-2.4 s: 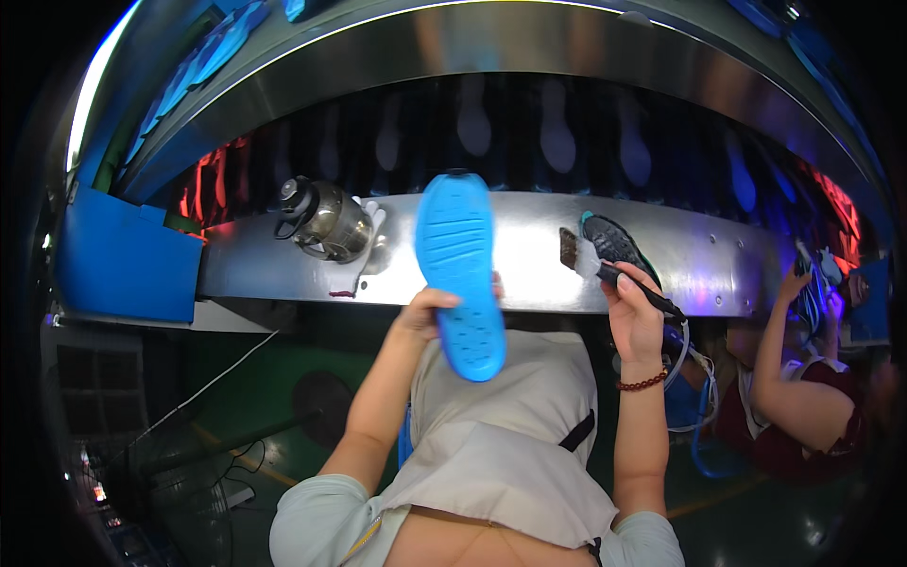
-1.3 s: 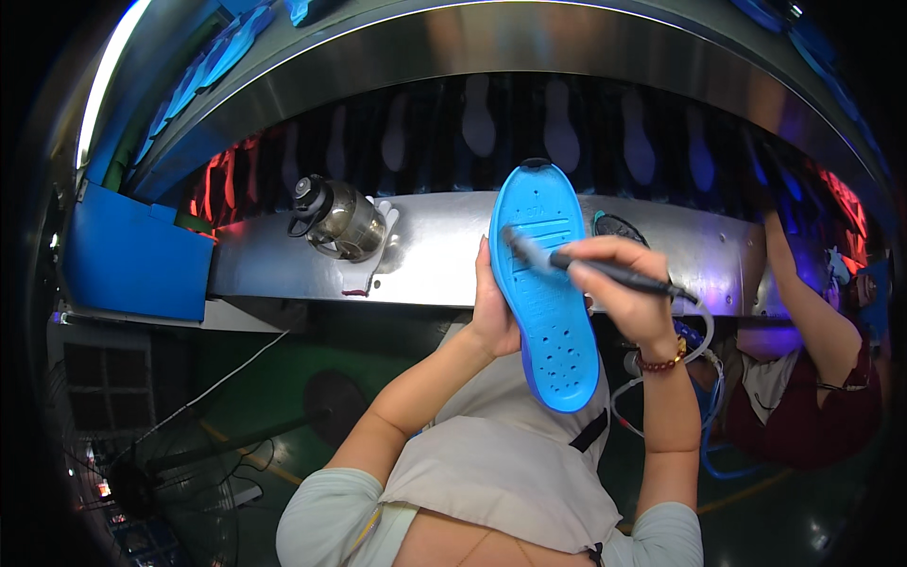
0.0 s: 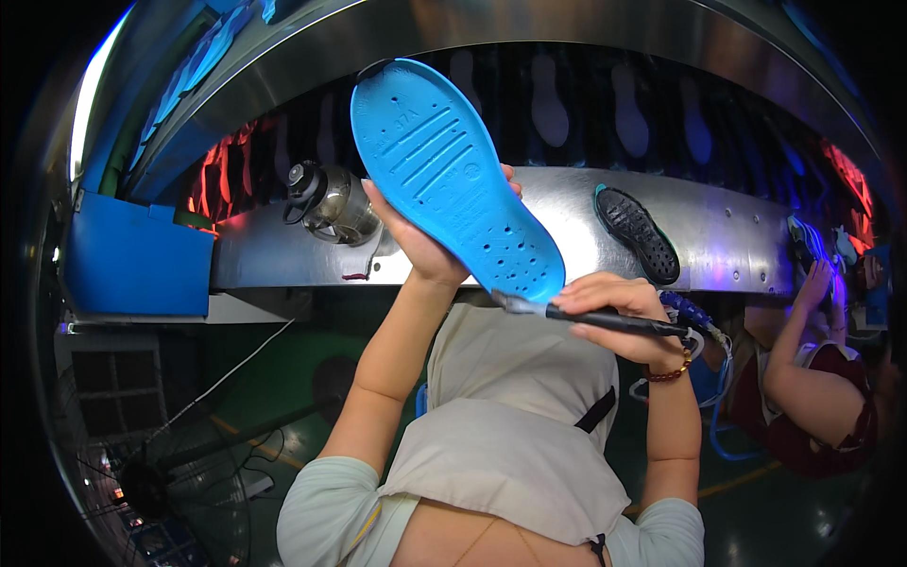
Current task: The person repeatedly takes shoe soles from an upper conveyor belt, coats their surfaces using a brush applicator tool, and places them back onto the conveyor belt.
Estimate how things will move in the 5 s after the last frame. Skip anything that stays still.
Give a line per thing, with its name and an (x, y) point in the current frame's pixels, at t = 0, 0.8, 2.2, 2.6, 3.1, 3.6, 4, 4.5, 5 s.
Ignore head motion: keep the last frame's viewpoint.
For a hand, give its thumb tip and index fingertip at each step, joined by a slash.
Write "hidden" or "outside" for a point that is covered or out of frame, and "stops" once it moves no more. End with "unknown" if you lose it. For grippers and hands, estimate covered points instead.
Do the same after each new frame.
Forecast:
blue shoe sole: (456, 187) (580, 222) (542, 261) (510, 247) (457, 220) (496, 170) (513, 165) (531, 157) (564, 270)
black-handled brush applicator with hose: (588, 316) (579, 332) (603, 263) (588, 263) (584, 347) (552, 325) (573, 298) (574, 305) (605, 338)
left hand: (365, 186)/(478, 144) (504, 227)/(549, 226) (492, 206)/(564, 220) (433, 200)/(528, 189) (362, 199)/(476, 162) (434, 220)/(489, 192) (443, 210)/(490, 182) (454, 186)/(509, 172) (520, 230)/(552, 248)
right hand: (581, 331)/(572, 308) (571, 347)/(559, 328) (587, 265)/(587, 251) (571, 272)/(568, 257) (578, 360)/(566, 346) (553, 336)/(547, 312) (569, 309)/(569, 286) (566, 317)/(558, 294) (593, 350)/(581, 337)

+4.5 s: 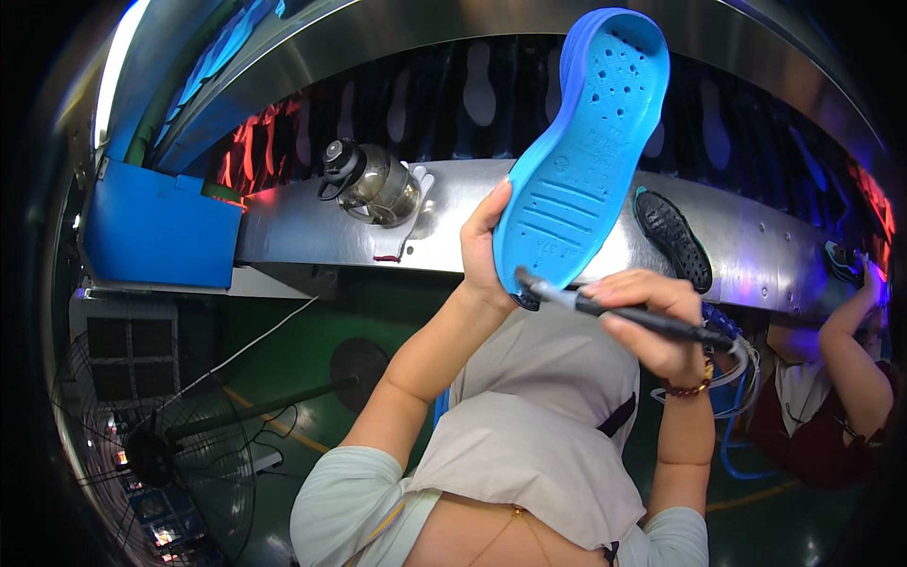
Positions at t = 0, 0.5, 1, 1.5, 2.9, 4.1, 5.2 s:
blue shoe sole: (585, 159) (608, 275) (585, 274) (607, 237) outside stops
blue shoe sole: hidden hidden hidden outside outside hidden (559, 264)
black-handled brush applicator with hose: (616, 312) (642, 347) (678, 319) (702, 224) hidden hidden (687, 273)
left hand: (504, 181)/(560, 171) (569, 231)/(596, 251) (552, 249)/(560, 257) (559, 212)/(598, 225) outside outside (551, 279)/(572, 270)
right hand: (607, 323)/(602, 300) (629, 357)/(619, 344) (661, 324)/(650, 309) (692, 214)/(690, 213) (708, 71)/(715, 42) (702, 79)/(711, 44) (705, 273)/(696, 269)

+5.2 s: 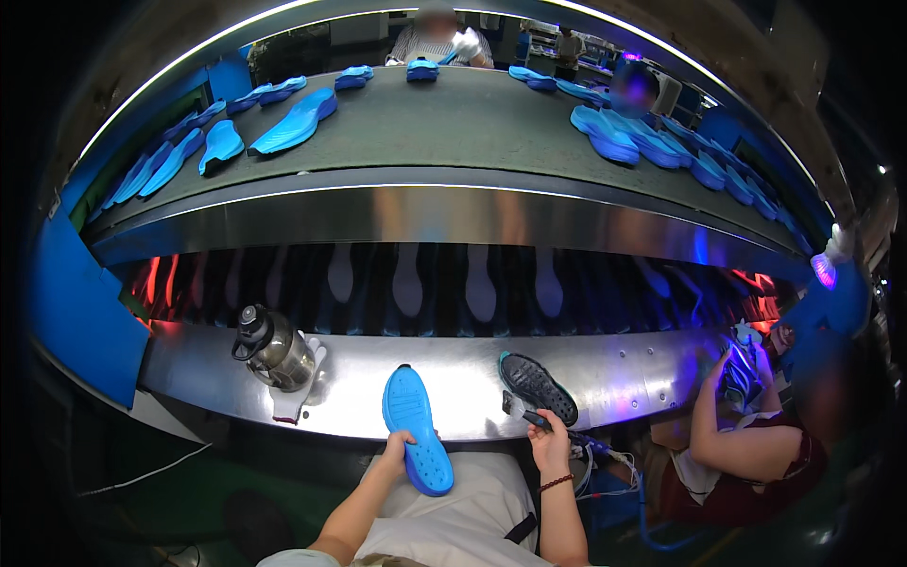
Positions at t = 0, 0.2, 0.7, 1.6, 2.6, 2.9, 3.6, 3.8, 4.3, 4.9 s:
blue shoe sole: (417, 428) (417, 430) (429, 417) (445, 400) (427, 379) (418, 372) (448, 344) (477, 359) (487, 442) (456, 427)
black-handled brush applicator with hose: (533, 417) (535, 417) (539, 419) (482, 440) (507, 447) (512, 452) (500, 432) (506, 467) (515, 475) (535, 455)
left hand: (412, 441)/(431, 432) (412, 438)/(432, 428) (419, 420)/(442, 411) (398, 380)/(457, 376) (360, 368)/(448, 351) (349, 356)/(433, 337) (390, 381)/(452, 359) (411, 391)/(453, 374) (457, 420)/(473, 433) (404, 398)/(433, 410)
right hand: (550, 413)/(541, 412) (550, 411)/(540, 411) (541, 424)/(536, 413) (475, 439)/(472, 427) (503, 456)/(497, 441) (511, 458)/(506, 445) (509, 440)/(500, 427) (505, 469)/(495, 454) (517, 483)/(505, 474) (528, 461)/(519, 448)

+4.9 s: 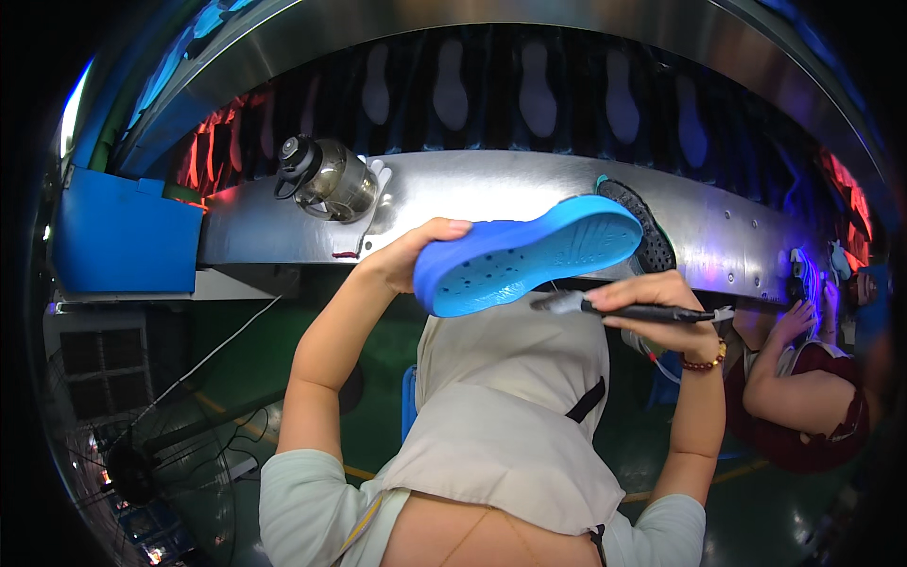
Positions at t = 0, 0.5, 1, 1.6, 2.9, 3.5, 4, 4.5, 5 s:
blue shoe sole: (527, 258) (497, 213) (494, 226) (471, 182) (565, 192) (545, 259) (526, 234) (549, 221) outside
black-handled brush applicator with hose: (619, 309) (605, 275) (565, 328) (567, 319) (573, 303) (610, 291) (642, 261) (646, 192) (646, 267)
left hand: (463, 218)/(502, 233) (420, 176)/(503, 179) (441, 189)/(519, 189) (390, 150)/(494, 135) (482, 172)/(532, 177) (509, 226)/(525, 244) (488, 212)/(508, 219) (501, 201)/(542, 212) outside
right hand: (609, 316)/(602, 297) (598, 286)/(593, 266) (551, 326)/(544, 312) (563, 324)/(556, 304) (558, 334)/(549, 314) (602, 308)/(589, 296) (623, 275)/(614, 255) (642, 189)/(637, 180) (666, 269)/(653, 259)

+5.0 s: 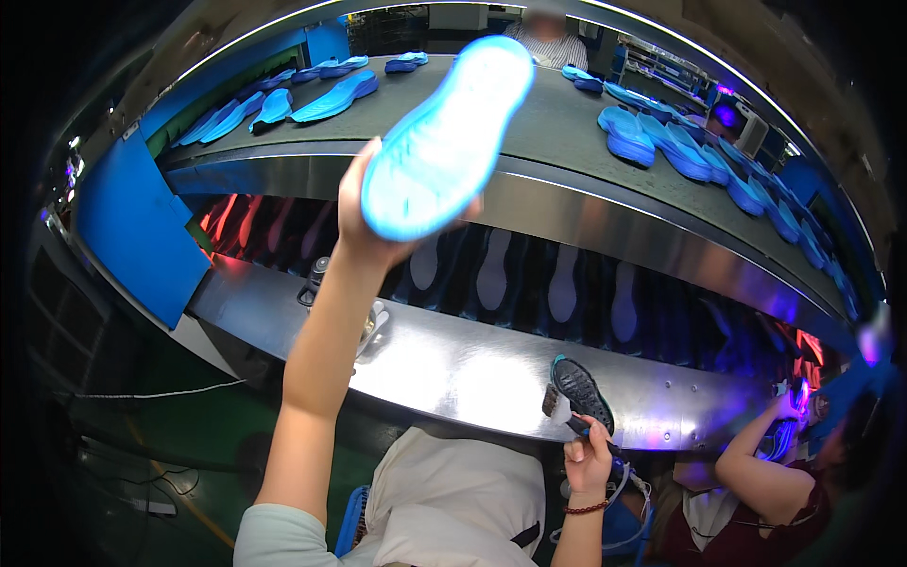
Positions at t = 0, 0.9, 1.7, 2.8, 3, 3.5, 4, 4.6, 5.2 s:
blue shoe sole: (446, 139) (389, 95) (389, 95) (389, 95) (389, 95) (389, 95) (389, 95) hidden hidden
blue shoe sole: (626, 135) (621, 134) (581, 192) (533, 401) (530, 404) (501, 380) (531, 386) (506, 347) (505, 336)
black-handled brush applicator with hose: (578, 424) (583, 435) (597, 431) (576, 375) (572, 371) (551, 448) (578, 382) (561, 423) (560, 439)
left hand: (381, 148)/(443, 136) (628, 175)/(610, 123) (496, 194)/(498, 177) (480, 368)/(551, 381) (482, 370)/(547, 384) (457, 347)/(519, 361) (482, 349)/(544, 365) (437, 330)/(521, 326) (429, 312)/(514, 311)
right hand: (595, 425)/(584, 417) (595, 432)/(587, 425) (612, 433)/(603, 426) (580, 381)/(576, 363) (573, 372)/(570, 358) (541, 448)/(537, 435) (570, 389)/(564, 376) (560, 430)/(556, 414) (561, 445)/(556, 429)

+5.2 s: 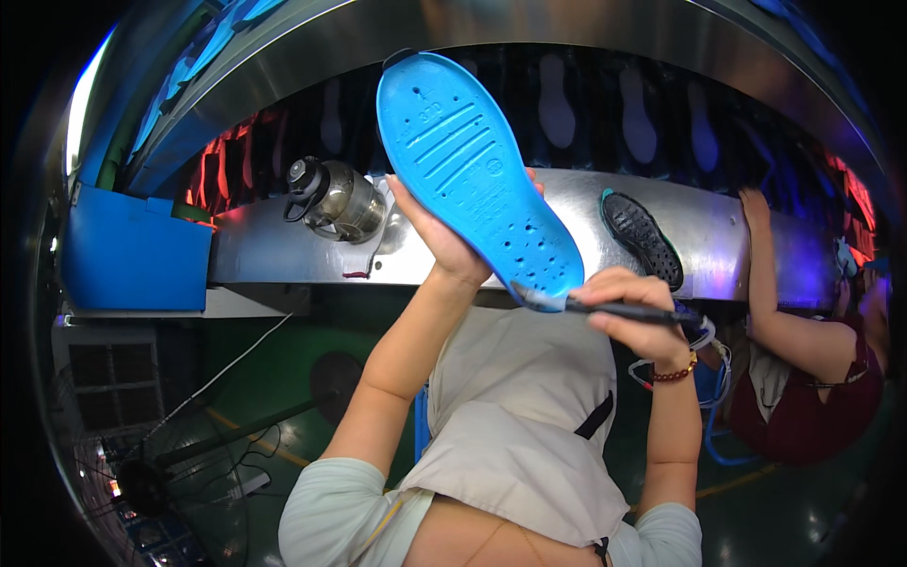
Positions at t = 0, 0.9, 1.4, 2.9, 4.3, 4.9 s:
blue shoe sole: (479, 184) (596, 253) (570, 282) (510, 236) (568, 158) (593, 291)
black-handled brush applicator with hose: (598, 306) (611, 348) (621, 324) (575, 304) (602, 340) (623, 374)
left hand: (389, 180)/(502, 145) (534, 238)/(572, 249) (523, 251)/(550, 268) (436, 199)/(530, 183) (478, 182)/(545, 164) (568, 257)/(591, 264)
right hand: (600, 314)/(591, 294) (603, 357)/(589, 339) (617, 341)/(601, 326) (566, 311)/(562, 293) (597, 344)/(592, 325) (611, 372)/(595, 366)

